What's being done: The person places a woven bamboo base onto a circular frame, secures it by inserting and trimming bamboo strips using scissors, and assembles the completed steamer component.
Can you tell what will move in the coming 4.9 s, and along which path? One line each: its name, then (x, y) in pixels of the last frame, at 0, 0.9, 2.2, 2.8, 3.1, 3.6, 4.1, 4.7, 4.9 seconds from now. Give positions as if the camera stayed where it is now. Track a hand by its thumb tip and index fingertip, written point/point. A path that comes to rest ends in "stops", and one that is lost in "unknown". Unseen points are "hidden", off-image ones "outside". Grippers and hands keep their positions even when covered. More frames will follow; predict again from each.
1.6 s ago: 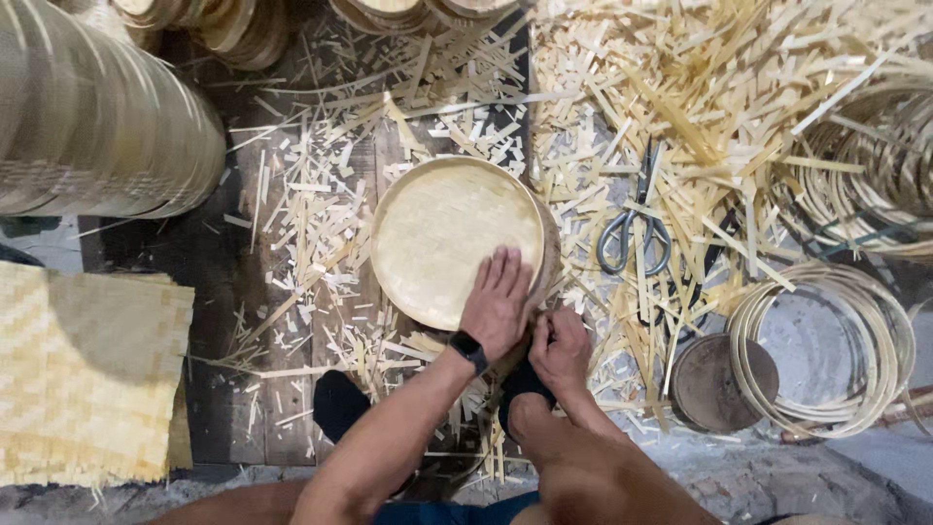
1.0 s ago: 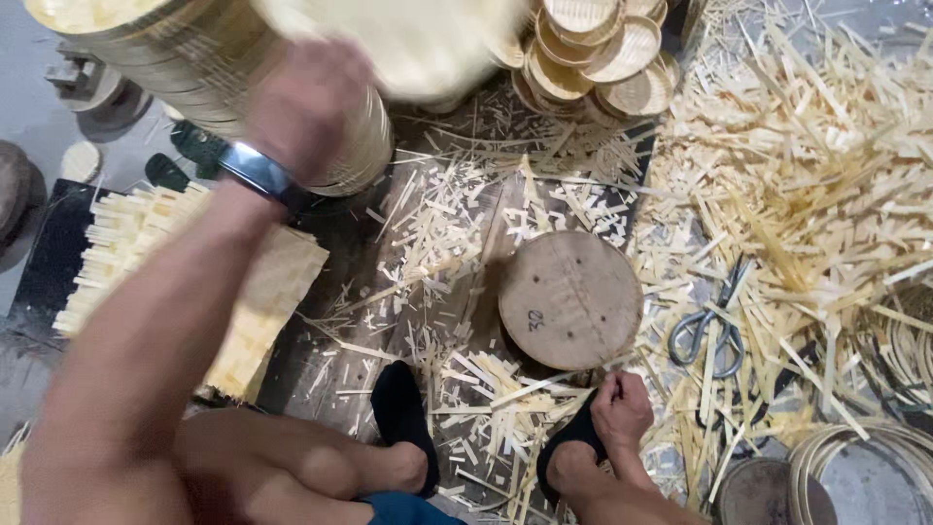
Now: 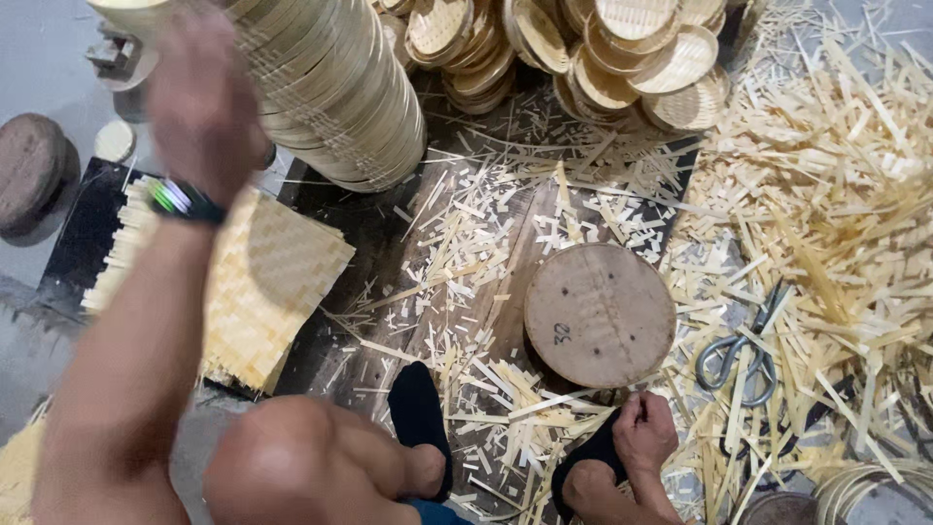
woven bamboo mat: (245, 286) (430, 230) (590, 320) (591, 306) (584, 300) (586, 292) (592, 286) (606, 308) (606, 308)
thin bamboo hoop: hidden hidden hidden hidden hidden outside outside (708, 406) (709, 426)
left hand: (236, 105)/(233, 53) (393, 295)/(401, 282) (521, 310)/(510, 303) (555, 361)/(596, 346) (543, 378)/(585, 346) (556, 384)/(597, 344) (557, 381)/(600, 340) (685, 266)/(697, 289) (682, 295)/(680, 304)
right hand: (632, 395)/(635, 397) (649, 392)/(648, 398) (651, 376)/(654, 373) (649, 363)/(655, 362) (639, 362)/(649, 374) outside outside outside (800, 454)/(855, 424)

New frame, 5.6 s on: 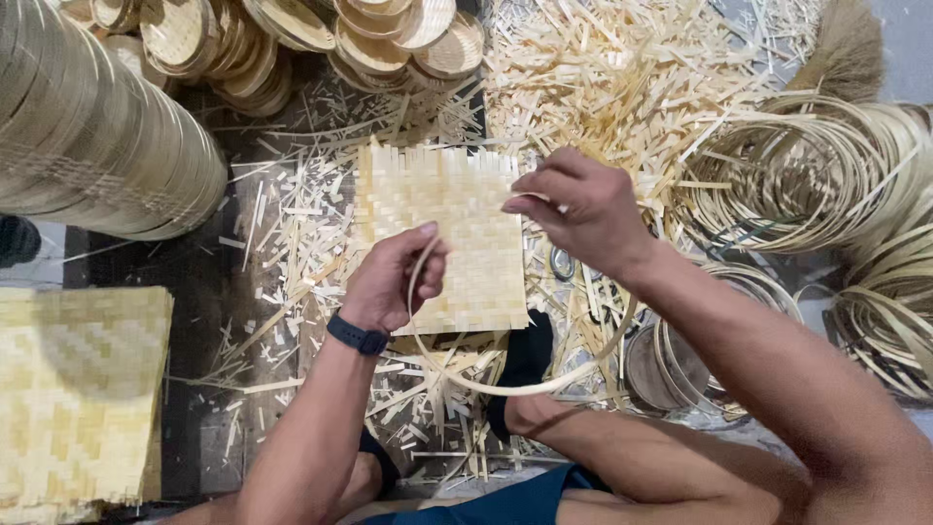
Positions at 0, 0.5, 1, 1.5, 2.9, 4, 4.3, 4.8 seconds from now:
thin bamboo hoop: (522, 284) (511, 326) (461, 208) (463, 238) (435, 257) (438, 246) (434, 253) (444, 244)
left hand: (430, 217)/(442, 247) (431, 190)/(436, 261) (329, 184)/(364, 185) (365, 180)/(366, 206) (368, 267)/(359, 260) (369, 261)/(362, 257) (368, 265)/(359, 264) (425, 181)/(425, 181)
right hand: (510, 203)/(520, 194) (455, 257)/(457, 250) (556, 140)/(536, 158) (548, 175)/(525, 205) (500, 240)/(505, 236) (501, 236)/(506, 234) (487, 243)/(496, 232) (412, 319)/(408, 272)

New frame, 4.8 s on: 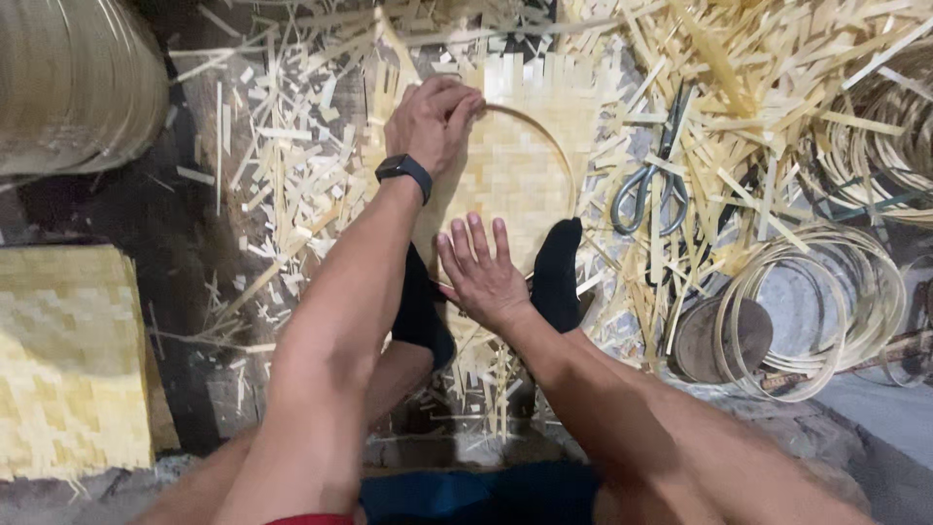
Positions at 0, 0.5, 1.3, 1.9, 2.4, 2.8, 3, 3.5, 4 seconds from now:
woven bamboo mat: (488, 190) (481, 223) (469, 223) (477, 206) (481, 196) (477, 218) (472, 223) (470, 231) (483, 239)
thin bamboo hoop: (488, 193) (480, 227) (468, 223) (477, 207) (481, 196) (474, 222) (470, 230) (470, 235) (479, 243)
round wooden mold marked 30: hidden hidden hidden hidden hidden (476, 225) (472, 230) (470, 236) (483, 244)
large metal scissors: (660, 168) (660, 168) (660, 168) (660, 168) (660, 168) (660, 168) (660, 168) (660, 168) (658, 193)
left hand: (472, 107)/(471, 102) (472, 120)/(457, 142) (413, 140)/(408, 158) (329, 209)/(325, 211) (341, 198)/(370, 196) (370, 196)/(396, 188) (440, 227)/(387, 201) (443, 258)/(406, 212) (469, 238)/(450, 189)
right hand: (443, 293)/(441, 239) (503, 123)/(506, 136) (533, 150)/(529, 170) (687, 279)/(686, 265) (579, 214)/(576, 212) (573, 224)/(557, 223) (541, 232)/(567, 200) (507, 240)/(505, 195) (627, 219)/(641, 209)

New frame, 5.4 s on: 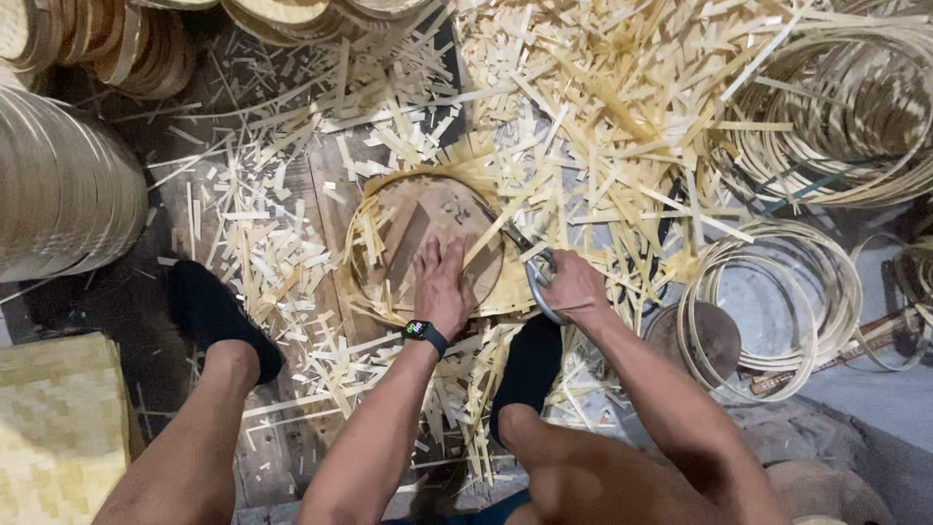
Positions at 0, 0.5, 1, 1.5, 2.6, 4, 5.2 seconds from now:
woven bamboo mat: (432, 245) (428, 252) (428, 262) (428, 259) (423, 268) (420, 275) (424, 276)
thin bamboo hoop: (427, 246) (425, 252) (428, 262) (428, 259) (423, 268) (422, 275) (425, 277)
round wooden mold marked 30: (432, 246) (427, 252) (430, 262) (431, 259) (426, 268) (422, 275) (425, 277)
large metal scissors: (529, 255) (523, 223) (536, 225) (543, 218) (514, 222) (513, 220) (503, 218)
left hand: (461, 282)/(463, 237) (455, 289)/(464, 246) (453, 300)/(474, 259) (457, 321)/(467, 286) (474, 258)/(402, 237) (459, 319)/(446, 251) (444, 310)/(470, 286)
right hand: (533, 276)/(553, 270) (548, 245)/(561, 231) (553, 244)/(570, 230) (559, 243)/(584, 220) (528, 239)/(544, 219) (539, 247)/(547, 209) (523, 217)/(527, 200)

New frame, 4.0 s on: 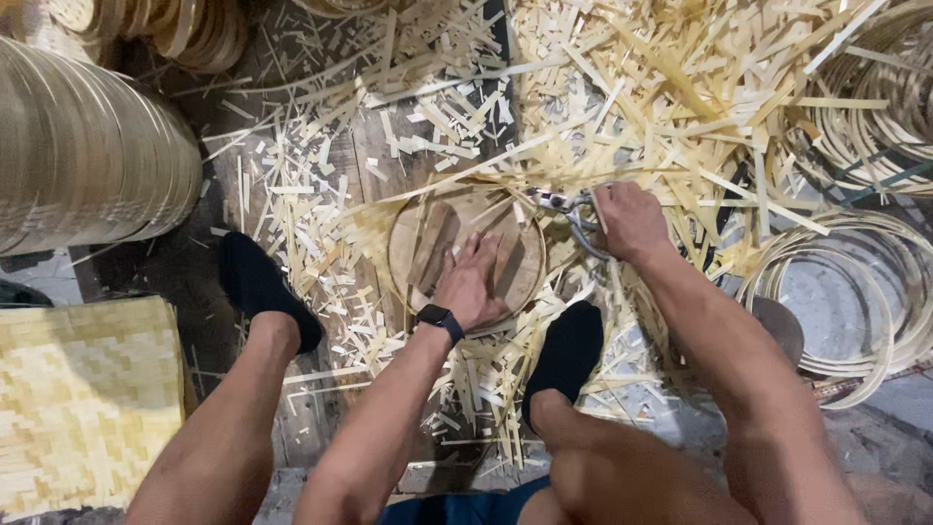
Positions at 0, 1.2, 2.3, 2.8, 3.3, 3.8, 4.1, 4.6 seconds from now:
large metal scissors: (563, 206) (553, 204) (567, 205) (569, 206) (590, 183) (658, 187) stops
left hand: (500, 304)/(491, 234) (485, 293)/(513, 271) (492, 320)/(493, 272) (525, 276)/(475, 223) (523, 296)/(491, 227) (470, 185)/(461, 181) (484, 192)/(467, 189) (402, 252)/(391, 251)
right hand: (588, 235)/(600, 196) (574, 203)/(579, 185) (603, 229)/(613, 204) (606, 217)/(611, 202) (615, 203)/(612, 187) (554, 259)/(557, 247) (536, 252)/(542, 256) (536, 273)/(541, 271)

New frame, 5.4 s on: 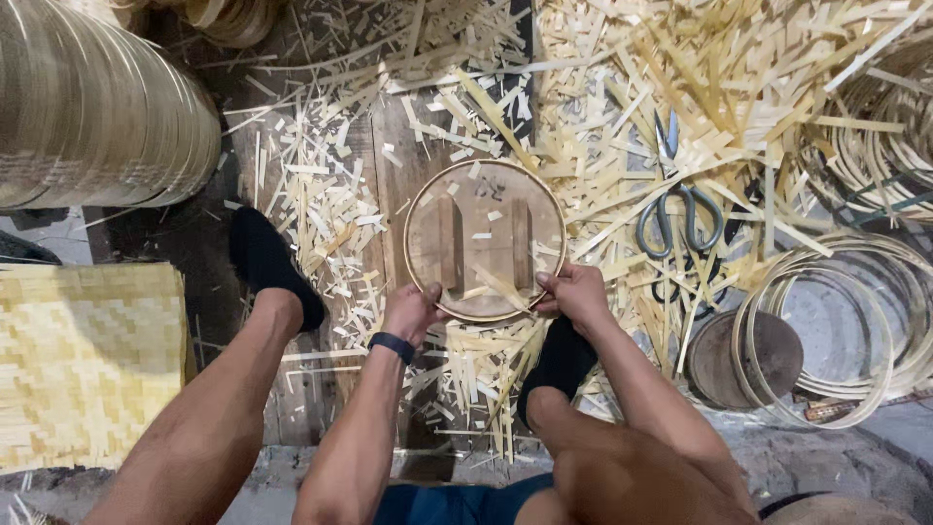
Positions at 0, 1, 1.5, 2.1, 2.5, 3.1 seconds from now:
woven bamboo mat: hidden (436, 199) (433, 222) (454, 180) outside outside
thin bamboo hoop: (484, 241) (436, 199) (434, 222) (454, 180) outside outside
round wooden mold marked 30: (484, 241) (566, 281) (492, 217) (467, 196) (450, 181) (450, 181)
left hand: (438, 288)/(441, 291) (354, 177)/(368, 177) (346, 165)/(356, 170) (494, 269)/(506, 236) outside outside
right hand: (537, 277)/(536, 276) (619, 310)/(593, 263) (546, 245)/(516, 241) (551, 291)/(557, 268) (544, 271)/(546, 255) (535, 256)/(536, 243)

